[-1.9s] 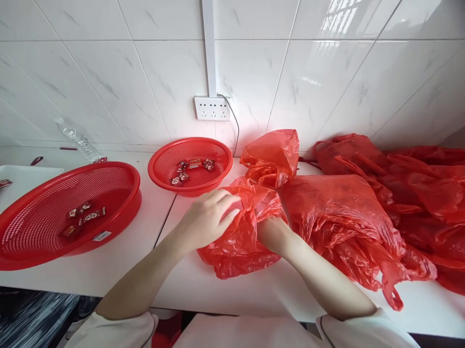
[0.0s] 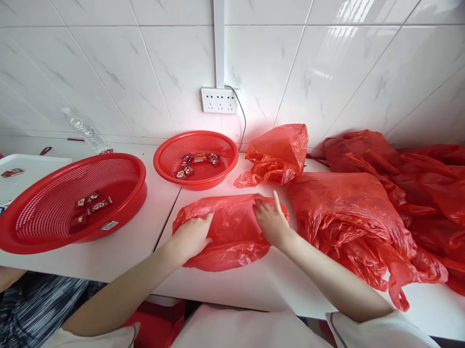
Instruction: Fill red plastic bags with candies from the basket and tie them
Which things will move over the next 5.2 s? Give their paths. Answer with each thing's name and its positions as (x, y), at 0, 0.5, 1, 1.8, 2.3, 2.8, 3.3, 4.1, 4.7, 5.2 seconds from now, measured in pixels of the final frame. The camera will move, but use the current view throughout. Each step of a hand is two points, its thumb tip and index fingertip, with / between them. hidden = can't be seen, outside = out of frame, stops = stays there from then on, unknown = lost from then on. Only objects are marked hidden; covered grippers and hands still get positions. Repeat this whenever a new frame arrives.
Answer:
red plastic bag: (227, 232) (242, 227) (230, 223) (227, 217) (228, 208) (226, 202) stops
red plastic basket: (195, 159) (195, 159) (195, 159) (195, 159) (196, 157) (209, 139) (219, 140) (217, 139) (208, 135) (225, 138)
small red wrapped candy: hidden hidden hidden hidden hidden (239, 151) (244, 176) (241, 173) (234, 189) (234, 189)
left hand: (208, 236)/(213, 211) (222, 243)/(229, 218) (208, 237)/(219, 217) (204, 208)/(213, 200) (198, 180)/(202, 178) (207, 193)/(210, 191) (213, 196)/(216, 192) (210, 194)/(211, 192) (209, 194)/(210, 190) (215, 198)/(216, 195)
right hand: (263, 221)/(254, 208) (239, 232)/(229, 217) (260, 227)/(252, 217) (257, 228)/(246, 207) (247, 211)/(238, 195) (250, 187)/(243, 178) (248, 185)/(244, 176) (246, 180)/(241, 174) (244, 186)/(238, 185) (231, 200)/(221, 192)

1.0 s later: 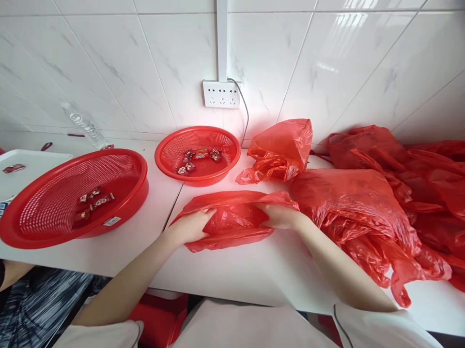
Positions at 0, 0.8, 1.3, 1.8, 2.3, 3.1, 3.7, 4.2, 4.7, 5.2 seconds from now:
red plastic bag: (232, 219) (230, 213) (231, 204) (230, 199) stops
red plastic basket: (198, 155) (198, 155) (198, 153) (212, 136) (222, 137) (219, 136) (210, 131) (228, 135) (216, 130) (214, 130)
small red wrapped candy: hidden hidden hidden (242, 147) (247, 172) (245, 169) (237, 186) stops
left hand: (210, 233)/(221, 213) (206, 204)/(215, 196) (200, 176)/(204, 174) (209, 190)/(212, 187) (214, 192)/(217, 188) (212, 191)/(213, 189) (210, 190)/(212, 186) (217, 194)/(218, 192) (212, 191)/(213, 186) (211, 190)/(211, 185)
right hand: (262, 223)/(254, 214) (259, 224)/(248, 203) (250, 207)/(241, 191) (253, 183)/(246, 174) (250, 182)/(246, 173) (249, 176)/(244, 170) (246, 183)/(240, 181) (233, 196)/(223, 188) (237, 186)/(233, 173) (238, 183)/(239, 177)

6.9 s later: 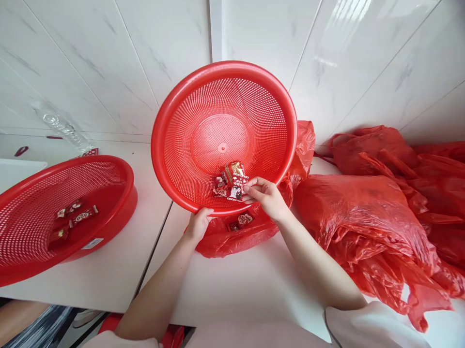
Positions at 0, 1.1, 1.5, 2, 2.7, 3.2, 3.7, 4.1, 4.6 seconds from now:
red plastic basket: (224, 140) (202, 133) (204, 135) (202, 133) (222, 136) (204, 134) (202, 133) (200, 131) (215, 136)
red and white wrapped candy: (237, 189) (243, 244) (242, 245) (246, 214) (246, 214) (246, 214) (246, 214) hidden hidden
small red wrapped candy: hidden (213, 187) (213, 187) (213, 187) (231, 195) (235, 192) (235, 195) (234, 222) (234, 222)
red and white wrapped candy: hidden (231, 184) (231, 184) (231, 184) hidden hidden hidden (233, 182) (232, 199)
left hand: (213, 209)/(217, 199) (205, 203)/(207, 189) (205, 203)/(207, 190) (207, 205)/(209, 190) (213, 208)/(216, 198) (207, 204)/(210, 192) (205, 203)/(208, 191) (204, 204)/(207, 191) (207, 206)/(210, 195)
right hand: (245, 187)/(246, 189) (239, 203)/(238, 205) (248, 241)/(244, 239) (248, 201)/(246, 200) (240, 194)/(232, 187) (243, 192)/(236, 185) (243, 195)/(236, 188) (243, 194)/(236, 189) (239, 198)/(229, 192)

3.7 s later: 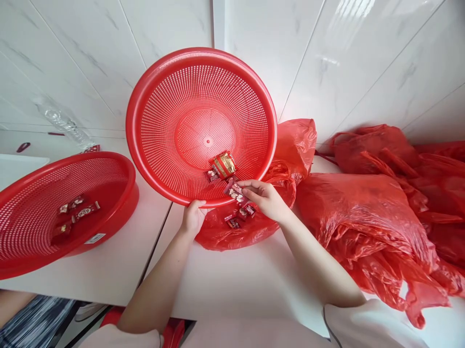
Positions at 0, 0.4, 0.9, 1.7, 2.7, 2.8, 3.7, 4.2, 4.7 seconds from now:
red plastic basket: (202, 130) (200, 127) (216, 132) (204, 131) stops
small red wrapped candy: (235, 191) (233, 219) (233, 219) (233, 219) hidden hidden hidden hidden hidden
red and white wrapped candy: hidden (233, 179) (232, 196) (235, 198) (235, 202) stops
right hand: (243, 191)/(236, 185) (243, 191)/(236, 186) (238, 195)/(229, 189) (240, 195)/(231, 193) (239, 198)/(231, 197) (239, 197)/(230, 198) (238, 199)/(230, 199) stops

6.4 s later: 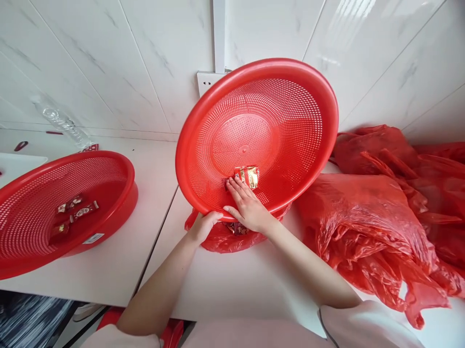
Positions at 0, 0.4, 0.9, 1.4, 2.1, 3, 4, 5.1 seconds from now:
red plastic basket: (254, 141) (215, 134) (199, 128) (226, 133) (212, 130) (185, 130) (300, 66) hidden
red and gold snack packet: (248, 177) (248, 177) (248, 177) (237, 178) (246, 181) (247, 205) (230, 205) (230, 205)
small red wrapped candy: (230, 183) (233, 200) (237, 198) (249, 227) stops
left hand: (221, 212)/(221, 207) (209, 202)/(214, 191) (202, 199)/(205, 186) (215, 206)/(220, 193) (207, 202)/(211, 192) (197, 196)/(202, 191) unknown
right hand: (225, 209)/(227, 182) (235, 204)/(226, 197) (243, 197)/(238, 189) (241, 192)/(243, 179) (251, 186)/(244, 181) (248, 197)/(246, 185) (314, 165)/(332, 157) (206, 237)/(209, 215)

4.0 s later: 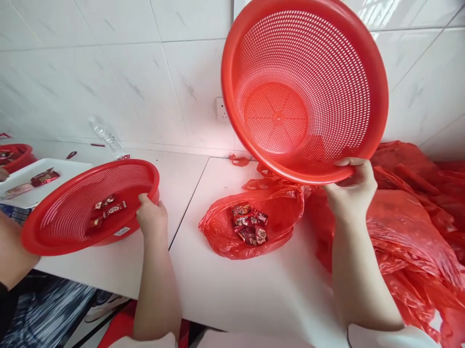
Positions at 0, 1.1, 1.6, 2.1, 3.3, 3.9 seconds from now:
red plastic bag: (251, 220) (251, 220) (251, 220) (251, 220) (259, 222) (290, 227)
red plastic basket: (302, 95) (105, 231) (79, 237) (90, 214) stops
right hand: (321, 174)/(338, 166) (222, 229)/(226, 210) (142, 240)/(150, 221) (171, 236)/(167, 223) (298, 196)/(294, 186) (389, 141)/(386, 134)

